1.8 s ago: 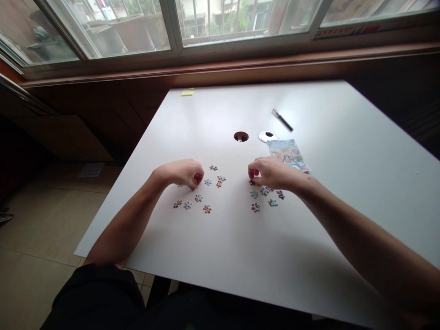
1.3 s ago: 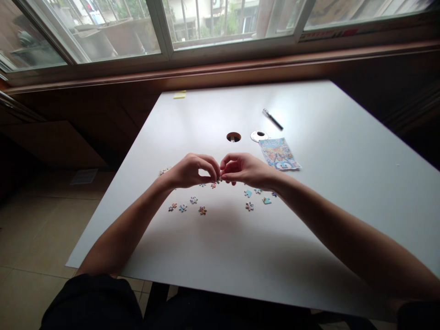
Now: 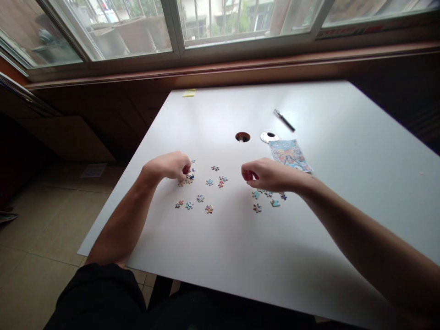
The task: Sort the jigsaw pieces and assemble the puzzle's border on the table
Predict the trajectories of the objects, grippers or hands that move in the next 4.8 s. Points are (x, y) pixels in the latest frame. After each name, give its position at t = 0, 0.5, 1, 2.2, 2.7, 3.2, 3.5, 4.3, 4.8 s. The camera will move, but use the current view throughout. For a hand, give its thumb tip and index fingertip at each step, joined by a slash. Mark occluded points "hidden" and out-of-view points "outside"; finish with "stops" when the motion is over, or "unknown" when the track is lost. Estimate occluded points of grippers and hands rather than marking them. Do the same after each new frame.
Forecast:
left hand: (181, 179)/(184, 178) (202, 171)/(203, 176) (202, 167)/(205, 173) (201, 172)/(200, 174) (190, 186)/(186, 183) (189, 182)/(186, 181) (192, 184)/(186, 182) (184, 184)/(180, 181) (180, 193)/(174, 196)
right hand: (254, 182)/(250, 183) (232, 173)/(227, 175) (234, 175)/(229, 176) (234, 177)/(231, 178) (233, 178)/(231, 179) (236, 180)/(233, 181) (236, 181)/(234, 181) (238, 181)/(236, 181) (247, 182)/(245, 182)

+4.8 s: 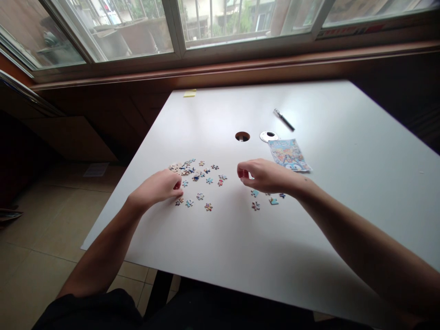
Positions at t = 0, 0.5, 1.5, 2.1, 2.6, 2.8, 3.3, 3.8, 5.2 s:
yellow jigsaw piece: (181, 193) (193, 190) stops
left hand: (180, 191)/(174, 194) (193, 184)/(190, 189) (180, 174)/(182, 170) (174, 160)/(174, 162) (178, 181)/(177, 182) (179, 181)/(177, 180) (173, 174)/(173, 169) (175, 181)/(175, 178) (202, 176)/(206, 178)
right hand: (246, 180)/(244, 181) (258, 179)/(258, 179) (288, 173)/(292, 175) (288, 175)/(293, 177) (287, 176)/(293, 178) (287, 176)/(292, 179) (285, 177)/(290, 179) (285, 177)/(291, 180) (257, 202)/(259, 205)

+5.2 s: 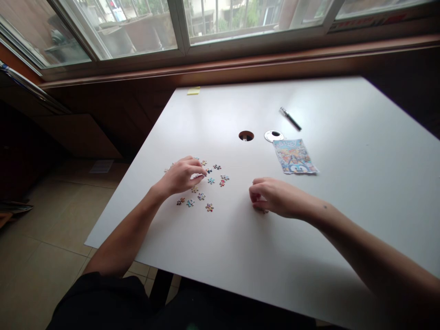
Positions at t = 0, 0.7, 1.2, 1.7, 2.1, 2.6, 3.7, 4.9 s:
dark blue jigsaw piece: (209, 171) (209, 171) (209, 171) (210, 170) (243, 165) (265, 193) hidden hidden
left hand: (203, 176)/(207, 178) (205, 179)/(211, 179) (189, 171)/(192, 168) (197, 175)/(201, 172) (194, 175)/(194, 176) (196, 170)/(196, 175) (205, 180)/(205, 182) (209, 170)/(214, 170)
right hand: (259, 204)/(261, 207) (261, 193)/(260, 202) (234, 178)/(230, 178) (211, 173)/(210, 172) (246, 166)/(241, 167) (275, 194)/(274, 199) (260, 179)/(259, 182) (280, 175)/(277, 176)

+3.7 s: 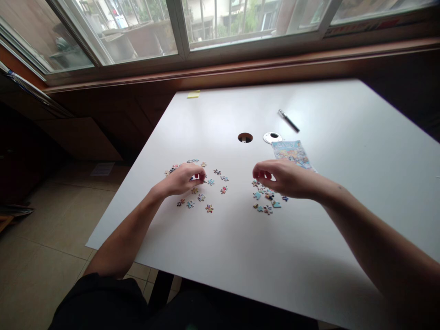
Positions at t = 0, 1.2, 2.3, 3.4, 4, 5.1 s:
left hand: (205, 182)/(205, 183) (209, 171)/(214, 171) (210, 173)/(214, 172) (210, 172)/(214, 172) (179, 165)/(182, 164) (193, 173)/(193, 172)
right hand: (259, 180)/(258, 183) (279, 176)/(276, 177) (266, 180)/(264, 182) (278, 185)/(280, 187) (267, 178)/(276, 183) (262, 182)/(258, 185)

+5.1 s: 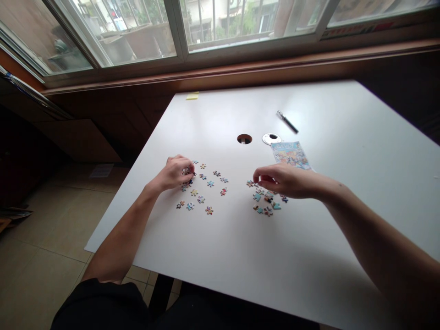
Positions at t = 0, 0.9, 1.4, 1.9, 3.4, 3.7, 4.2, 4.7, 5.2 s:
red and pink jigsaw piece: (223, 192) (223, 192) (223, 192) (223, 192) (223, 192) (223, 192) (223, 192) (222, 192) (204, 195)
navy patterned jigsaw piece: hidden hidden hidden hidden (221, 197) (221, 199) (221, 199) (221, 199) (202, 202)
mauve jigsaw piece: hidden hidden hidden hidden hidden hidden (223, 180) (249, 168) (256, 170)
teal and blue jigsaw piece: (192, 173) (206, 172) (212, 177) stops
left hand: (192, 174)/(192, 174) (207, 174)/(206, 171) (202, 180)/(203, 176) (180, 188)/(181, 181) (182, 167)/(187, 171) (180, 173)/(183, 174) (209, 189)/(208, 191) (208, 189)/(223, 202) (198, 200)/(197, 200)
right hand: (262, 184)/(258, 187) (205, 173)/(207, 172) (214, 175)/(210, 177) (227, 180)/(223, 182) (224, 194)/(219, 196) (222, 195)/(219, 196) (227, 182)/(225, 183) (251, 165)/(247, 169) (259, 167)/(255, 170)

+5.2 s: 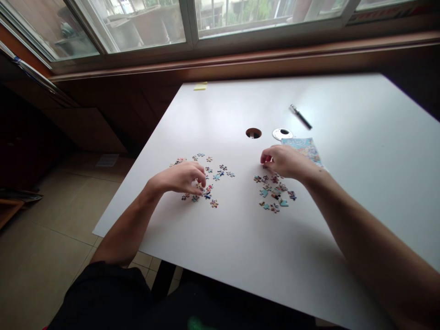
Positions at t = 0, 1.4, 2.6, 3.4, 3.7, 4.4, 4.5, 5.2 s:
left hand: (203, 192)/(203, 192) (200, 155)/(201, 152) (184, 180)/(178, 172) (173, 169)/(176, 164) (172, 165)/(172, 162) (174, 168)/(176, 163) (178, 165)/(177, 161) (181, 157)/(181, 157)
right hand: (267, 163)/(263, 165) (238, 171)/(235, 171) (279, 174)/(272, 175) stops

